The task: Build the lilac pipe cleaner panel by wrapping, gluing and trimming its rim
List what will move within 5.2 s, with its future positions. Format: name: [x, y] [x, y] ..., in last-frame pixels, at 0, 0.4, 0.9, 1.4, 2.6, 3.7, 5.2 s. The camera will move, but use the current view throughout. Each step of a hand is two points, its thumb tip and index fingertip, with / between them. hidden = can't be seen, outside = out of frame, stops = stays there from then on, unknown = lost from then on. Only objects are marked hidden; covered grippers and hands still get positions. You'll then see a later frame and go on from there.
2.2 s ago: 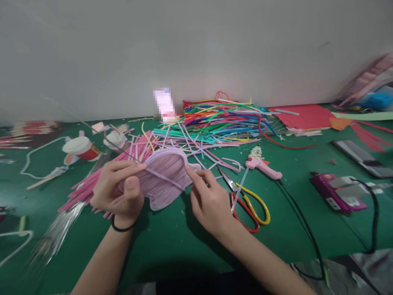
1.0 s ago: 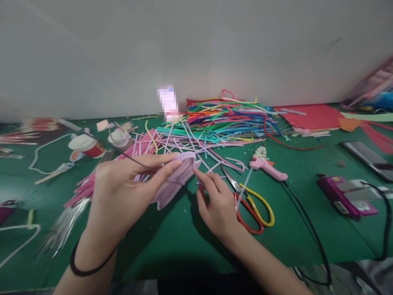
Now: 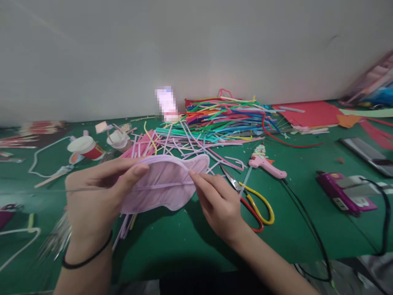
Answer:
lilac butterfly-shaped pipe cleaner panel: [163, 185] [179, 179] [181, 185] [190, 219] [198, 225] stops
left hand: [149, 164]/[146, 162] [151, 170]/[152, 174] [153, 168]/[150, 181] [146, 178]/[144, 174] [198, 204]/[197, 187] [198, 205]/[200, 191] [197, 210]/[203, 195]
right hand: [202, 188]/[189, 172] [211, 183]/[193, 173] [210, 182]/[194, 174] [211, 196]/[203, 197] [209, 186]/[204, 191] [218, 186]/[213, 188] [223, 182]/[218, 186]

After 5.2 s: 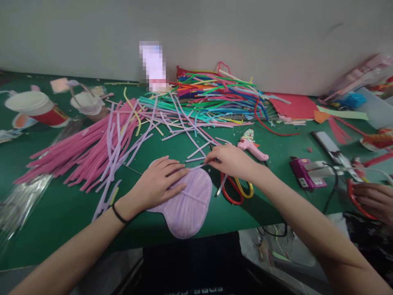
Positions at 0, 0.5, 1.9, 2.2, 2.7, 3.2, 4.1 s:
lilac butterfly-shaped pipe cleaner panel: [183, 200] [183, 200] [177, 193] [180, 192] [180, 165] stops
left hand: [184, 187]/[190, 173] [184, 186]/[189, 174] [176, 176]/[178, 166] [173, 167]/[176, 164] [171, 158]/[174, 149] [170, 158]/[174, 155] [180, 159]/[179, 157]
right hand: [212, 161]/[206, 166] [210, 162]/[204, 165] [201, 159]/[195, 159] [207, 155]/[198, 157] [216, 140]/[202, 142] [210, 144]/[196, 145] [207, 143]/[194, 146]

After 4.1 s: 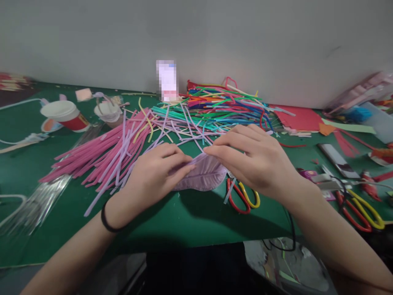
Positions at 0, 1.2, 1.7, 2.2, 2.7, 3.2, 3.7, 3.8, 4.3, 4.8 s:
lilac butterfly-shaped pipe cleaner panel: [193, 174] [194, 173] [185, 157] [170, 147] [173, 145] [175, 149] [177, 151] [177, 151] [188, 157] [185, 161]
left hand: [193, 166]/[191, 164] [199, 160]/[195, 164] [183, 142]/[179, 145] [168, 134]/[163, 132] [165, 132]/[159, 128] [171, 136]/[166, 137] [173, 137]/[168, 140] [175, 139]/[169, 141] [185, 149]/[182, 146] [178, 164]/[175, 152]
right hand: [220, 152]/[207, 155] [219, 150]/[209, 154] [272, 140]/[277, 124] [257, 142]/[219, 127] [249, 142]/[217, 129] [244, 141]/[217, 134] [242, 141]/[225, 135] [240, 141]/[226, 138] [214, 143]/[222, 123] [202, 145]/[208, 134]

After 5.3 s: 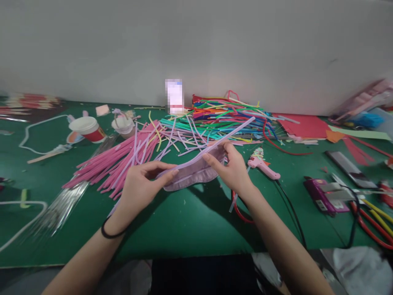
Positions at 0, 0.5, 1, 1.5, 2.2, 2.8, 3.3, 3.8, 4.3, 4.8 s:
lilac butterfly-shaped pipe cleaner panel: [192, 170] [192, 172] [192, 172] [192, 175] [220, 200] stops
left hand: [179, 171]/[176, 169] [178, 173]/[176, 168] [175, 172]/[175, 170] [171, 170]/[168, 174] [222, 188]/[225, 182] [222, 185]/[235, 181] [222, 182]/[229, 179] [218, 180]/[226, 176] [220, 180]/[227, 178] [217, 180]/[225, 176]
right hand: [203, 155]/[210, 147] [204, 155]/[212, 150] [204, 155]/[212, 150] [206, 153]/[212, 149] [271, 145]/[243, 165] [264, 149]/[240, 163] [256, 150]/[247, 159] [253, 153]/[246, 160] [251, 152]/[246, 158] [249, 153]/[243, 160]

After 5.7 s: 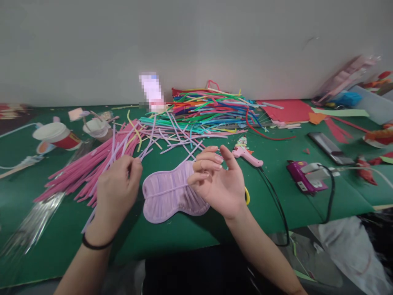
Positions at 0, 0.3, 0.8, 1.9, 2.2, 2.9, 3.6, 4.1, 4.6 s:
lilac butterfly-shaped pipe cleaner panel: [176, 191] [176, 191] [176, 191] [186, 165] [188, 164] [182, 170] [181, 163] [179, 164] [165, 142]
left hand: [139, 162]/[136, 175] [143, 161]/[136, 165] [159, 164]/[155, 170] [178, 159]/[181, 154] [179, 158]/[181, 157] [175, 155]/[170, 154] [171, 150]/[170, 153] [168, 149]/[167, 153] [147, 138]/[148, 142]
right hand: [219, 148]/[218, 150] [217, 150]/[218, 152] [213, 151]/[214, 153] [199, 164]/[198, 162] [198, 164]/[198, 162] [209, 153]/[205, 153] [209, 152]/[207, 153] [214, 150]/[213, 151] [209, 156]/[216, 143]

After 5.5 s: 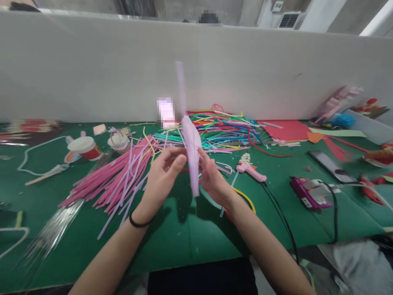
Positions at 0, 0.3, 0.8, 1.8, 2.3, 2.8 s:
lilac butterfly-shaped pipe cleaner panel: [192, 152] [212, 163] [205, 162] [190, 158] [190, 158] [168, 138]
left hand: [185, 155]/[187, 152] [184, 162]/[195, 166] [184, 166]/[186, 168] [177, 163]/[177, 159] [179, 164]/[177, 161] [158, 157]/[157, 155]
right hand: [211, 159]/[193, 150] [219, 161]/[209, 160] [210, 159]/[203, 157] [214, 156]/[213, 160] [217, 155]/[217, 162] [220, 150]/[203, 154]

